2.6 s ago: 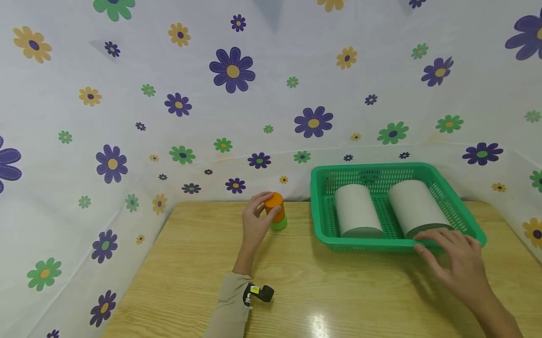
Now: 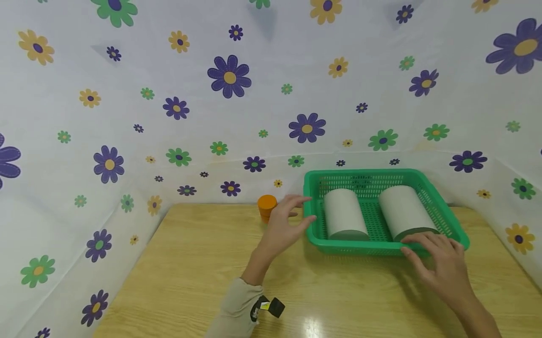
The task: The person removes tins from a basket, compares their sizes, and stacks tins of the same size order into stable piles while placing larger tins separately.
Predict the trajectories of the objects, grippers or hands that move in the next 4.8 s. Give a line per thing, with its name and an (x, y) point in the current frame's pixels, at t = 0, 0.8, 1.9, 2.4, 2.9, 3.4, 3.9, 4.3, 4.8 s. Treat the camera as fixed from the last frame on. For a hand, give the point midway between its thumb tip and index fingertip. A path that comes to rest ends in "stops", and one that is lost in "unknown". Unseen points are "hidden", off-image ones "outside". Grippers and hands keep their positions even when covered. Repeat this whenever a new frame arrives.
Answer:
smaller white tin: (345, 215) (345, 215) (348, 216) (349, 215) (350, 212) (352, 202) (341, 197) (323, 194) (297, 195)
left hand: (313, 207) (343, 201) (348, 196) (348, 197) (351, 195) (352, 186) (340, 181) (321, 181) (295, 186)

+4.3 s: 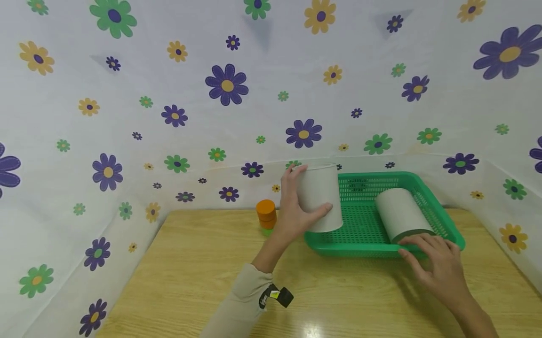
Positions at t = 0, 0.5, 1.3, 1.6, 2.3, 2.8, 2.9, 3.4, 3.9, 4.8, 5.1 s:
smaller white tin: (320, 197) (295, 199) (242, 197) (233, 196) (223, 200) (228, 211) stops
left hand: (318, 184) (293, 190) (238, 191) (230, 190) (224, 196) (229, 203) (229, 204) (231, 206) stops

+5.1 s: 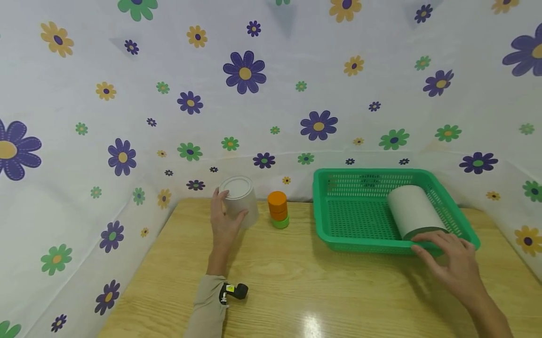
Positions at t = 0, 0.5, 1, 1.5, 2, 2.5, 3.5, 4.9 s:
left hand: (240, 200) (238, 195) (258, 193) (307, 192) (340, 201) (374, 203) (402, 204) (408, 196)

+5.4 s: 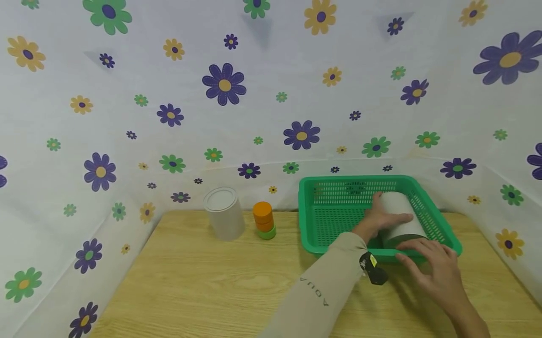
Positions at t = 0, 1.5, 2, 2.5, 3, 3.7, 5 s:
larger white tin: (400, 221) (382, 199) (353, 214) (314, 226) (288, 238) (258, 244) (215, 253)
left hand: (392, 203) (369, 181) (339, 197) (304, 212) (278, 227) (255, 237) (216, 250)

